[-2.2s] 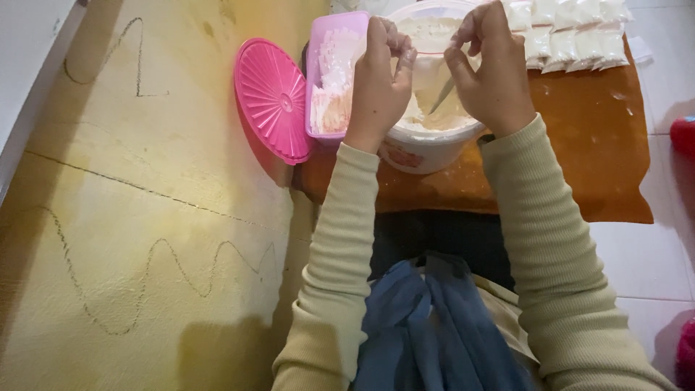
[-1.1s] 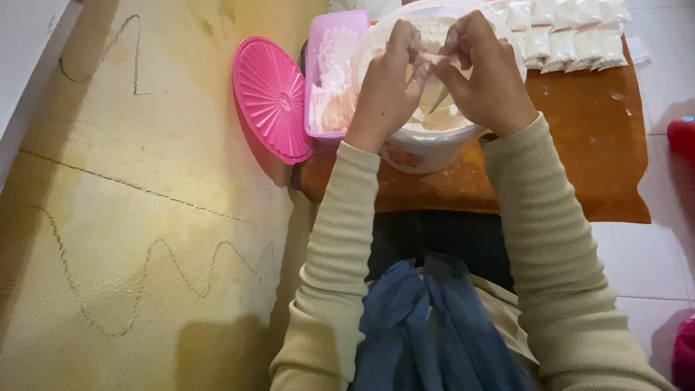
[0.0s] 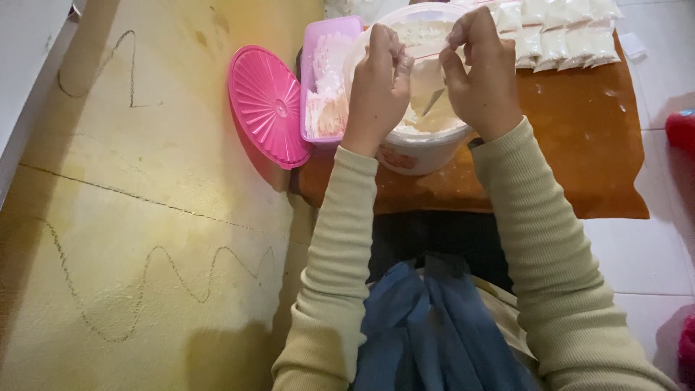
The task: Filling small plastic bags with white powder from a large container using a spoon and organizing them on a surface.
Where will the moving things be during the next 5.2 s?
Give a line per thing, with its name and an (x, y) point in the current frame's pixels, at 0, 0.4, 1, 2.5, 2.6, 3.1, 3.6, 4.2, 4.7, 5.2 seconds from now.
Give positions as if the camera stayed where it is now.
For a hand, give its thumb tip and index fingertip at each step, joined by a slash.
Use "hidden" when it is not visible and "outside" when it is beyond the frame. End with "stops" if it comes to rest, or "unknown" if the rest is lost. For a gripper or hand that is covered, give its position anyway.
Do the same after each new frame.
small powder-filled zip bag: (427, 65) (424, 69) (422, 70) (423, 75) (423, 75) (422, 75) (425, 71) (422, 65) (422, 65) (523, 24)
left hand: (407, 61)/(396, 48) (405, 61)/(399, 49) (418, 71)/(407, 51) (412, 69)/(406, 53) (417, 69)/(408, 54) (416, 67)/(405, 59) (408, 58)/(400, 55) (416, 65)/(396, 53) (412, 58)/(393, 45) (418, 44)/(394, 43)
right hand: (449, 53)/(456, 39) (448, 58)/(450, 41) (435, 65)/(444, 47) (432, 70)/(439, 52) (433, 70)/(437, 52) (435, 67)/(436, 53) (449, 55)/(449, 42) (443, 58)/(449, 47) (414, 86)/(431, 20) (534, 19)/(553, 4)

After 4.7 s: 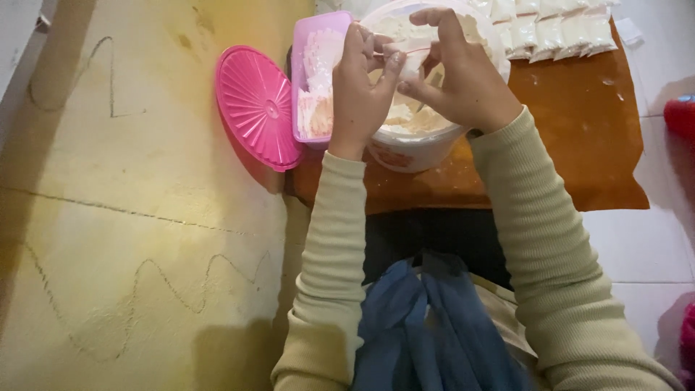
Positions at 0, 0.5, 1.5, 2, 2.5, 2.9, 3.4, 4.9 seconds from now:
small powder-filled zip bag: (412, 63) (515, 15) (595, 14) (598, 25) stops
left hand: (402, 56)/(381, 44) (407, 43)/(381, 42) (412, 70)/(394, 52) (419, 66)/(396, 55) (423, 62)/(403, 52) (420, 55)/(401, 51) (342, 53)/(304, 29) (328, 71)/(330, 73)
right hand: (404, 85)/(419, 17) (525, 13)/outside (597, 19)/outside (605, 9)/outside unknown

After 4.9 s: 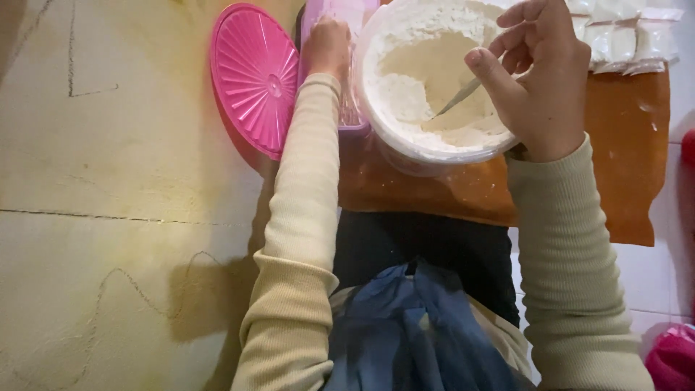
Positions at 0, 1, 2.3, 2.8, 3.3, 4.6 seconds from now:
small empty clear zip bag: hidden (463, 38) (459, 65) (473, 30) (510, 7) (483, 39)
left hand: (340, 35)/(343, 37) (449, 26)/(450, 26) (462, 36)/(459, 37) (457, 50)/(460, 6) (487, 58)/outside (497, 60)/(475, 8)
right hand: (473, 52)/(506, 23) (505, 33)/(515, 14) (476, 54)/(487, 37) (493, 41)/(493, 43) (497, 45)/(488, 40) (462, 90)/(474, 70)

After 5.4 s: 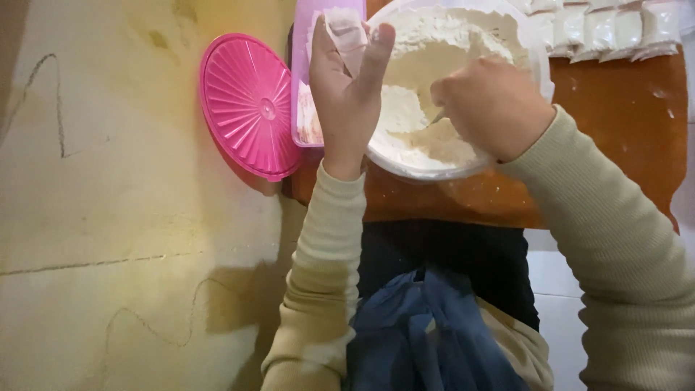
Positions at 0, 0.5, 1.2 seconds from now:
small empty clear zip bag: (346, 39) (346, 40) (359, 46)
small metal spoon: (440, 115) (434, 59) (429, 63)
left hand: (385, 37)/(368, 28) (385, 43)/(364, 30) (400, 49)/(375, 32)
right hand: (458, 99)/(455, 102) (465, 44)/(477, 47) (458, 59)/(461, 44)

